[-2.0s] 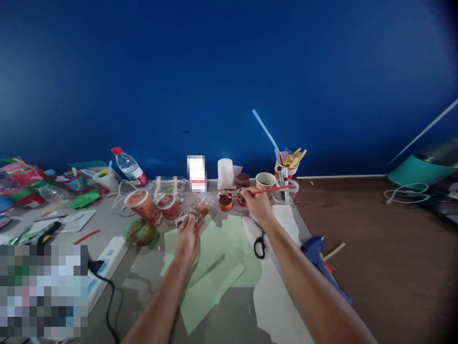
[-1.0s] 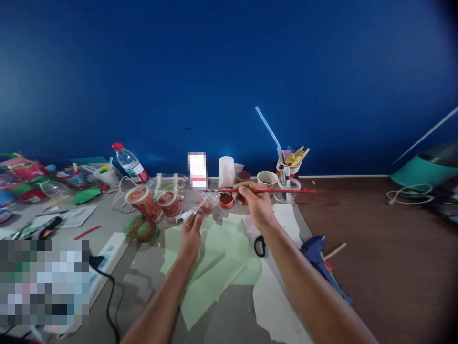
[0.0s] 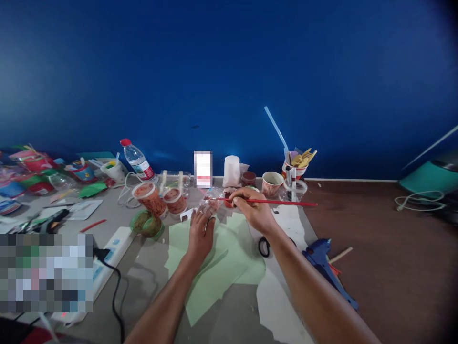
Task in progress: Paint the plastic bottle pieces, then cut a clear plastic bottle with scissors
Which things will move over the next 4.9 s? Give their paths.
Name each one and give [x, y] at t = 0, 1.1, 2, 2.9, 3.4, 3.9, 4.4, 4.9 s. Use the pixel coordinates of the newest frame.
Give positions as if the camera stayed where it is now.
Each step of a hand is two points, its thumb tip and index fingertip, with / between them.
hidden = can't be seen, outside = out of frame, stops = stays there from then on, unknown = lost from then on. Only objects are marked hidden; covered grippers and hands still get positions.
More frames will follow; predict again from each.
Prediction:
red long-handled paintbrush: [262, 202] [270, 200] [277, 197] [274, 198] [269, 197] [273, 196] [273, 197] [267, 198]
clear plastic bottle piece with red-brown paint: [208, 206] [207, 202] [206, 203] [202, 201] [197, 202] [199, 202] stops
left hand: [212, 219]/[217, 208] [211, 219]/[216, 211] [208, 217]/[212, 205] [202, 213]/[204, 206] [195, 208]/[195, 204] [192, 206]/[192, 206] [189, 207]/[191, 203] [187, 207]/[190, 203]
right hand: [236, 199]/[230, 201] [240, 199]/[232, 201] [244, 195]/[237, 198] [242, 196]/[235, 199] [241, 197]/[236, 200] [244, 194]/[237, 195] [242, 195]/[235, 197] [240, 196]/[233, 197]

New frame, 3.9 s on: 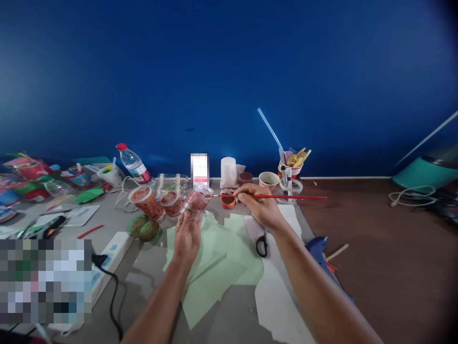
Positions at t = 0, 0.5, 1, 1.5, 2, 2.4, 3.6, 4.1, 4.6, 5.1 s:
red long-handled paintbrush: [268, 197] [267, 198] [262, 199] [261, 196] [262, 196] [254, 200] [253, 201] [254, 201] [254, 200] [263, 195]
left hand: [188, 210]/[189, 209] [186, 210]/[187, 207] [184, 210]/[187, 206] [182, 211]/[185, 204] [179, 212]/[185, 202] [176, 213]/[186, 199] [176, 212]/[188, 199] [181, 212]/[191, 200] [182, 210]/[192, 202] [187, 209]/[192, 203]
right hand: [239, 195]/[233, 197] [237, 197]/[230, 199] [235, 198]/[229, 199] [237, 196]/[232, 198] [238, 197]/[233, 199] [232, 202]/[226, 205] [231, 201]/[226, 203] [230, 201]/[224, 202] [231, 201]/[225, 203] [243, 188]/[235, 190]

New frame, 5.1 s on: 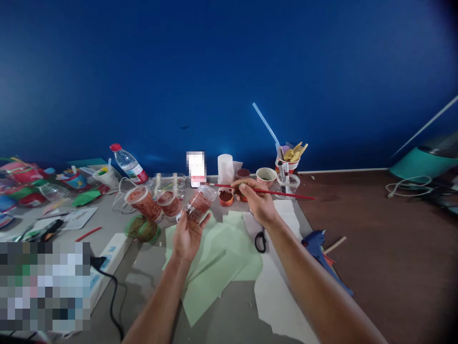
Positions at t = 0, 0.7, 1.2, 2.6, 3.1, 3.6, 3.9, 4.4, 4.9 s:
red long-handled paintbrush: [259, 191] [252, 194] [251, 194] [256, 200] [260, 199] [261, 198] [255, 201] [259, 199] [261, 194]
clear plastic bottle piece with red-brown paint: [201, 203] [217, 205] [220, 208] [200, 204] [197, 203] [196, 202] [198, 202] [196, 202] [194, 203]
left hand: [184, 209]/[189, 202] [210, 227]/[208, 217] [212, 226]/[218, 217] [201, 213]/[204, 207] [196, 213]/[199, 207] [197, 213]/[199, 207] [200, 213]/[201, 208] [199, 213]/[200, 209] [194, 213]/[196, 210]
right hand: [240, 185]/[232, 187] [230, 189]/[226, 184] [226, 196]/[224, 184] [227, 200]/[221, 203] [230, 200]/[222, 203] [230, 200]/[223, 202] [227, 202]/[220, 205] [231, 200]/[224, 203] [235, 198]/[229, 201]

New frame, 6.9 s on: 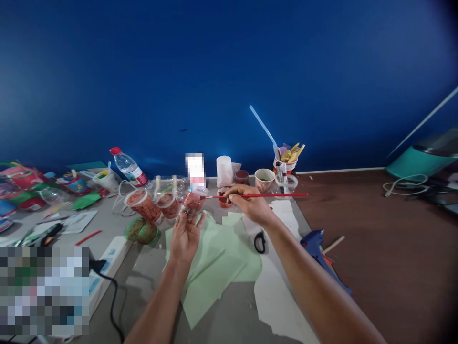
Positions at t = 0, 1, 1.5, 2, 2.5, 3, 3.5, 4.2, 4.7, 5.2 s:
red long-handled paintbrush: [255, 196] [259, 195] [255, 201] [255, 198] [262, 195] [264, 194] [262, 196] [260, 196] [250, 198] [249, 198]
clear plastic bottle piece with red-brown paint: [192, 204] [194, 203] [195, 204] [194, 205] [203, 205] [200, 205] [203, 206] [211, 206] [217, 211] [209, 206]
left hand: [184, 210]/[184, 210] [182, 212]/[184, 207] [187, 211]/[188, 209] [191, 212]/[194, 209] [203, 217]/[205, 211] [203, 219]/[205, 211] [205, 220]/[209, 212] [210, 227]/[215, 217] [218, 234]/[223, 222] [203, 222]/[207, 214]
right hand: [231, 196]/[223, 198] [231, 196]/[224, 198] [226, 201]/[218, 202] [230, 200]/[223, 202] [232, 198]/[224, 201] [233, 199]/[226, 202] [232, 197]/[223, 199] [235, 182]/[228, 182] [224, 192]/[224, 187] [229, 188]/[226, 183]

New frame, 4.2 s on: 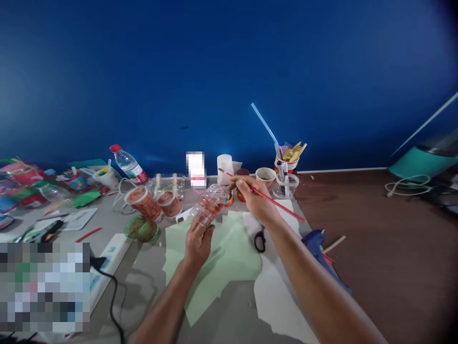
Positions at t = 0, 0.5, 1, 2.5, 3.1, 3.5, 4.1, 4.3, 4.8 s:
red long-handled paintbrush: [261, 195] [251, 197] [250, 196] [252, 202] [259, 199] [260, 198] [256, 200] [259, 198] [256, 203]
clear plastic bottle piece with red-brown paint: [211, 204] [217, 209] [209, 205] [191, 203] stops
left hand: [210, 225]/[215, 215] [218, 232]/[223, 221] [203, 220]/[207, 212] [190, 212]/[187, 209] [193, 212]/[193, 209] [193, 212]/[194, 208] [191, 213]/[192, 208] [192, 212]/[192, 208] [186, 210]/[186, 210]
right hand: [236, 181]/[229, 181] [225, 190]/[224, 185] [229, 186]/[226, 181] [227, 201]/[218, 203] [230, 197]/[221, 199] [230, 197]/[220, 199] [227, 198]/[220, 200] [231, 197]/[222, 198] [227, 198]/[218, 199]

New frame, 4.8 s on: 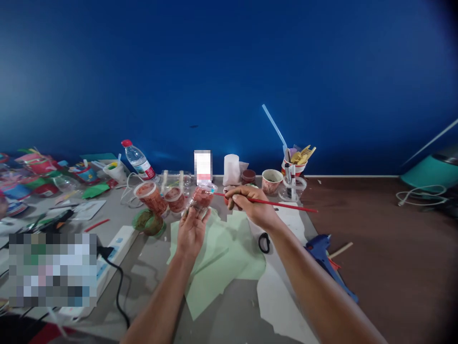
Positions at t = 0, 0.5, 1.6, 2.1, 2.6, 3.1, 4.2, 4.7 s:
red long-handled paintbrush: [264, 203] [262, 198] [263, 201] [264, 201] [267, 201] [264, 202] [267, 198] [273, 194]
left hand: [193, 206]/[193, 206] [188, 206]/[189, 203] [203, 209]/[203, 204] [207, 212]/[207, 206] stops

